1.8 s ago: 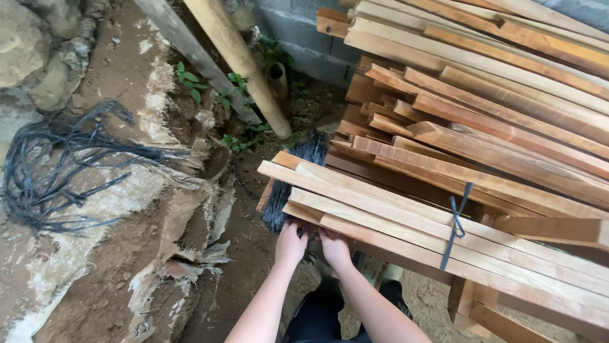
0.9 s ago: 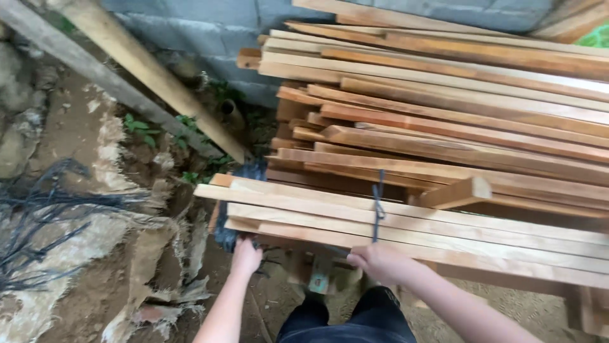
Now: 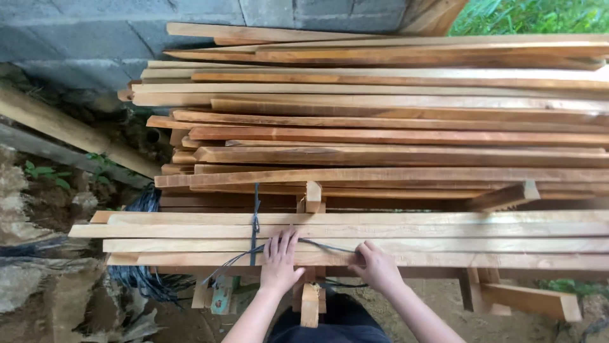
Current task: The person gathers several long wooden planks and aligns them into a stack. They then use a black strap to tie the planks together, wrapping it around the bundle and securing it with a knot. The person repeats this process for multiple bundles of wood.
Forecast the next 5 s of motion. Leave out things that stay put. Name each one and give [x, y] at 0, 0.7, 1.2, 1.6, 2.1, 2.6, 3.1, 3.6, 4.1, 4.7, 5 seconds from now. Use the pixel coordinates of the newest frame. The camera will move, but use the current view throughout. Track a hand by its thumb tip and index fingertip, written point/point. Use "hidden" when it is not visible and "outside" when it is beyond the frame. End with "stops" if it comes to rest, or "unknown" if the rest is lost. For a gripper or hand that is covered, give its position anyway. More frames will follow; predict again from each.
black plastic strap: [309, 242] [363, 250] [414, 254] [421, 255] [421, 256] [427, 254] [428, 268] [428, 268] [424, 259] [440, 288] [408, 282]
bundle of pale wooden planks: [385, 239] [385, 239] [385, 239] [389, 243] [398, 241] [399, 241] [401, 242] [409, 246] [417, 251] stops
left hand: [303, 271]/[295, 230] [346, 255]/[329, 229] [407, 279]/[414, 231] [408, 276]/[417, 231] [453, 220]/[428, 202] [454, 237]/[427, 218] [421, 271]/[433, 230] [452, 281]/[439, 231] [443, 240]/[440, 243] [443, 280]/[446, 270] [394, 243]/[389, 221]
right hand: [351, 269]/[359, 256] [393, 256]/[395, 262] [442, 257]/[427, 274] [448, 250]/[433, 264] [451, 247]/[432, 256] [451, 247]/[435, 256] [451, 248]/[431, 257] [451, 248]/[430, 261] [434, 285]/[466, 273] [464, 284]/[460, 274] [436, 292]/[434, 288]

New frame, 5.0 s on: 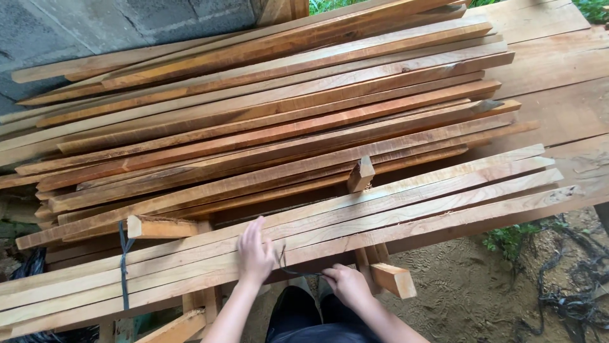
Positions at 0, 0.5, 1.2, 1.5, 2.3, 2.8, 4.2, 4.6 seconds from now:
black plastic strap: [297, 273] hidden hidden hidden [315, 185] [325, 236] [316, 191] [303, 183]
left hand: [274, 239]/[266, 218] [302, 203]/[301, 201] [320, 207]/[321, 214] [327, 205]/[322, 211] [320, 181]/[320, 190] [312, 199]/[316, 211] [308, 185]/[309, 189] [320, 202]/[319, 203]
right hand: [323, 277]/[324, 273] [320, 264]/[322, 255] [326, 259]/[331, 254] [327, 259]/[330, 255] [330, 271]/[332, 277] [325, 202]/[324, 219] [320, 210]/[317, 210] [313, 204]/[313, 205]

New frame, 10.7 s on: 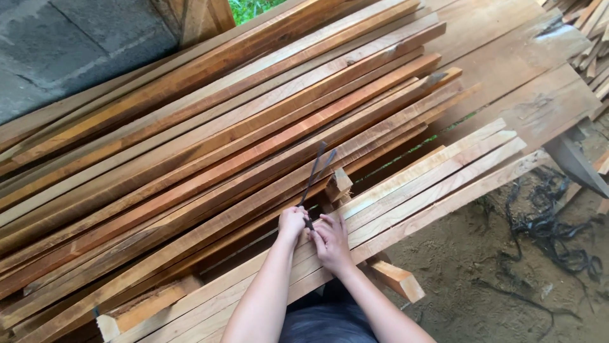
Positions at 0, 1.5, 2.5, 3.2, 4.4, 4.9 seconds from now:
left hand: [301, 209]/[305, 216] [305, 214]/[310, 224] [303, 215]/[308, 225] [288, 212]/[296, 216] [305, 226]/[308, 225] [307, 227]/[307, 227]
right hand: [314, 234]/[312, 236] [310, 240]/[310, 236] [312, 241]/[309, 239] [303, 225]/[303, 223] [305, 223]/[307, 227] [310, 232]/[307, 224]

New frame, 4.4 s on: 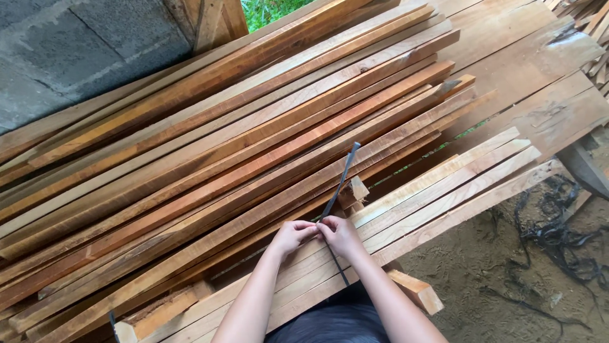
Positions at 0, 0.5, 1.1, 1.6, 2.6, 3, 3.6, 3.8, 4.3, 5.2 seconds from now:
left hand: [316, 229]/[319, 227] [319, 230]/[319, 230] [320, 229]/[321, 230] [321, 225]/[323, 227] [316, 215]/[316, 223] [313, 213]/[316, 219] [314, 214]/[317, 218] [314, 212]/[317, 217] [314, 213]/[317, 218] [309, 211]/[314, 216]
right hand: [318, 226]/[319, 230] [323, 235]/[320, 227] [325, 230]/[327, 231] [312, 239]/[326, 241] [326, 247]/[334, 251] [325, 247]/[331, 250] [325, 242]/[330, 243] [326, 245]/[328, 240] [323, 238]/[325, 239] [328, 237]/[325, 237]

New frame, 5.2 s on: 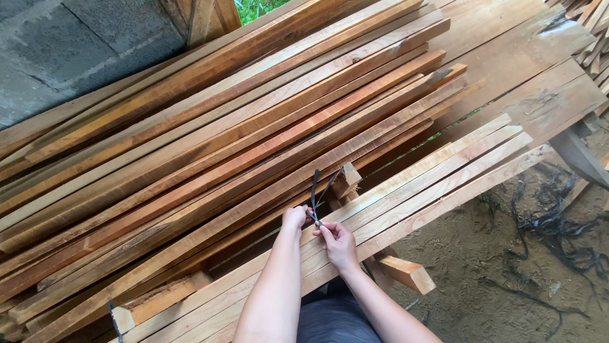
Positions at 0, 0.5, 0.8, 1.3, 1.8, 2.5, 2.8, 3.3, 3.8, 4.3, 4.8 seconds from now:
bundle of pale wooden planks: [294, 257] [294, 257] [294, 257] [294, 257] [294, 257] [294, 257] [294, 257] [281, 262] [289, 275] [286, 277] [258, 283]
left hand: [305, 204]/[310, 208] [307, 203]/[311, 209] [308, 205]/[310, 209] [305, 202]/[309, 207] [304, 216]/[299, 216] [309, 310]/[298, 262] [318, 302]/[305, 287] [237, 305]/[252, 301] [251, 311]/[260, 305] [237, 318]/[256, 307] outside
right hand: [322, 227]/[319, 226] [323, 221]/[321, 224] [322, 226]/[322, 229] [322, 232]/[324, 237] [318, 268]/[330, 234] [337, 293]/[326, 236] [315, 285]/[318, 239] [245, 290]/[259, 252] [243, 292]/[262, 258] [243, 294]/[264, 262] outside

